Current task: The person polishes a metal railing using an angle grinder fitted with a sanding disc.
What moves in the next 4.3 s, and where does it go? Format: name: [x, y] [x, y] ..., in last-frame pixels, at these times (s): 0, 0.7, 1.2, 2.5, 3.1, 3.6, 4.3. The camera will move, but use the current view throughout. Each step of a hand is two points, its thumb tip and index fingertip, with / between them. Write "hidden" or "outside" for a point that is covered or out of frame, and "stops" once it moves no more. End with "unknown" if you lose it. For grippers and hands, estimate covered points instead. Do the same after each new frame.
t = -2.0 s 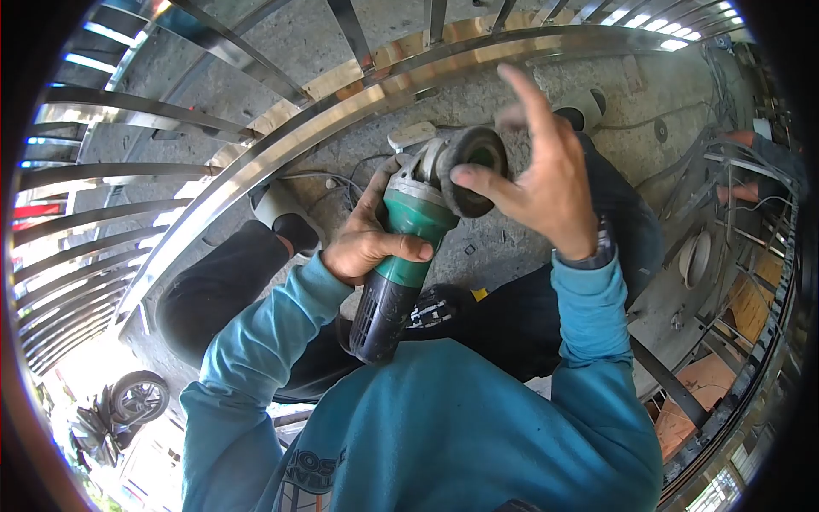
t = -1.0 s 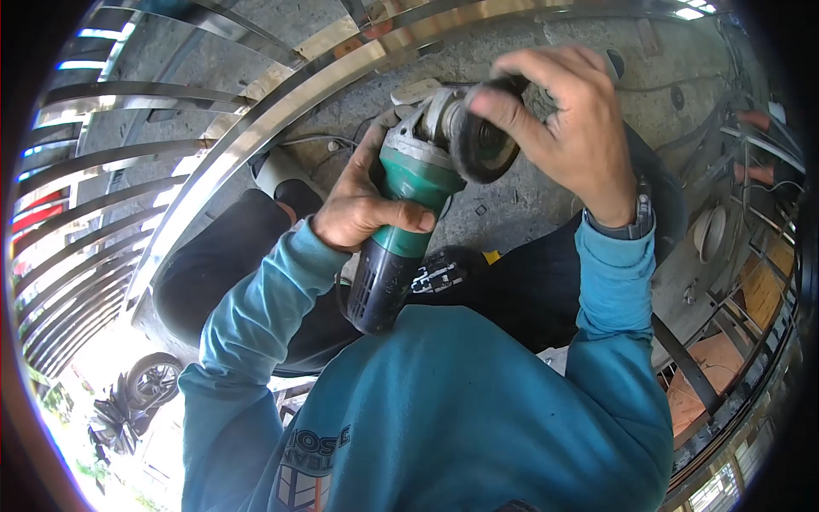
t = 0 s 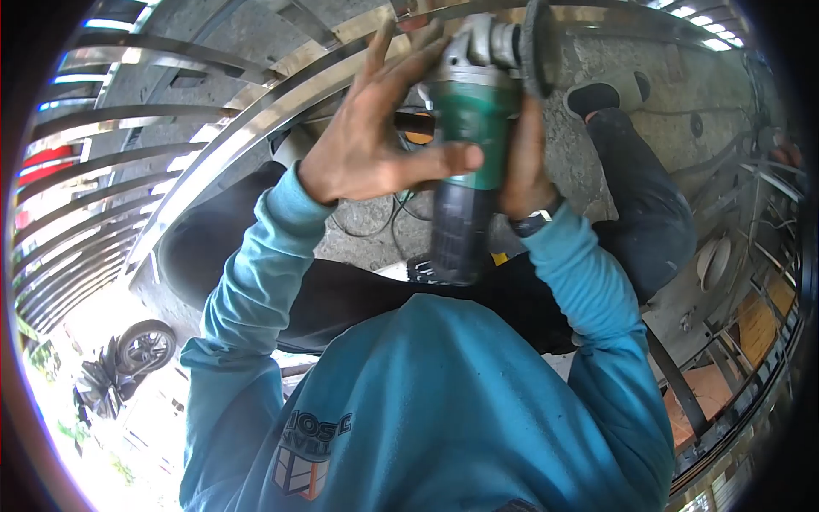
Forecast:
green and black angle grinder: [473, 128] [753, 186] [721, 139] [485, 144] [480, 136] [471, 145] [452, 148]
round polishing disc: [539, 46] [694, 45] hidden [471, 84] [462, 72] [438, 74] [411, 90]
green polishing compound block: [404, 197] [417, 187] [420, 184] hidden [417, 148] [391, 96] [393, 79]
left hand: [471, 168]/[448, 44] [423, 202]/[414, 178] [421, 174]/[433, 176] [460, 237]/[459, 175] [440, 170]/[438, 123] [386, 81]/[372, 67] [412, 90]/[386, 78]
right hand: [541, 74]/[446, 87] [785, 217]/[744, 111] [755, 153]/[708, 86] [471, 125]/[469, 121] [469, 120]/[471, 111] [451, 130]/[478, 102] [427, 148]/[464, 95]

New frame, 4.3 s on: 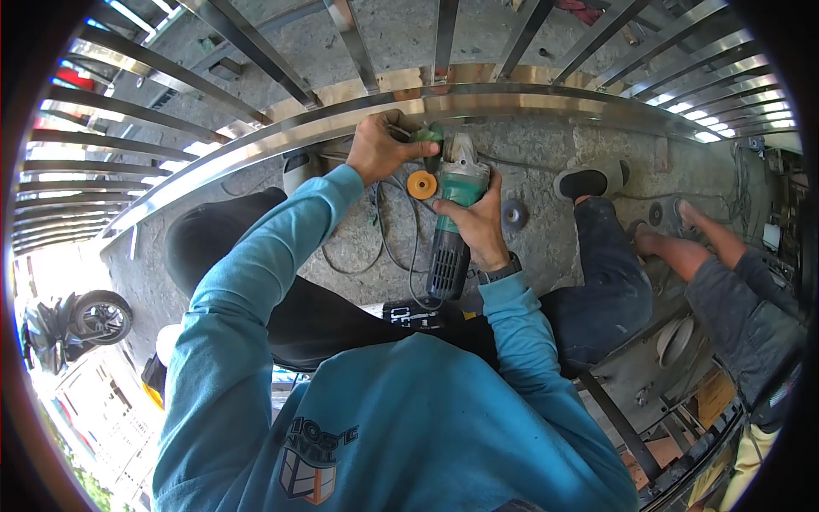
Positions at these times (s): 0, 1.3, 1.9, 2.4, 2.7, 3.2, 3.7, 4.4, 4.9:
green and black angle grinder: [457, 207] [479, 202] [468, 206] [465, 202] [454, 203] [450, 205] [449, 205] [465, 203] [466, 204]
round polishing disc: [435, 150] [478, 148] [466, 162] [457, 143] [435, 148] [429, 153] [427, 154] [458, 149] [458, 151]
green polishing compound block: [424, 137] hidden hidden [400, 153] [414, 135] [417, 142] [414, 141] hidden hidden
left hand: [437, 150]/[416, 134] [442, 267]/[462, 224] [432, 273]/[442, 237] [410, 136]/[419, 141] [418, 133]/[409, 129] [422, 146]/[410, 138] [419, 146]/[406, 136] [433, 273]/[457, 217] [433, 273]/[463, 232]
right hand: [437, 203]/[476, 164] [477, 181]/[472, 181] [460, 193]/[464, 190] [458, 187]/[472, 174] [438, 198]/[469, 173] [431, 204]/[470, 171] [433, 203]/[473, 168] [464, 184]/[457, 181] [460, 185]/[457, 182]

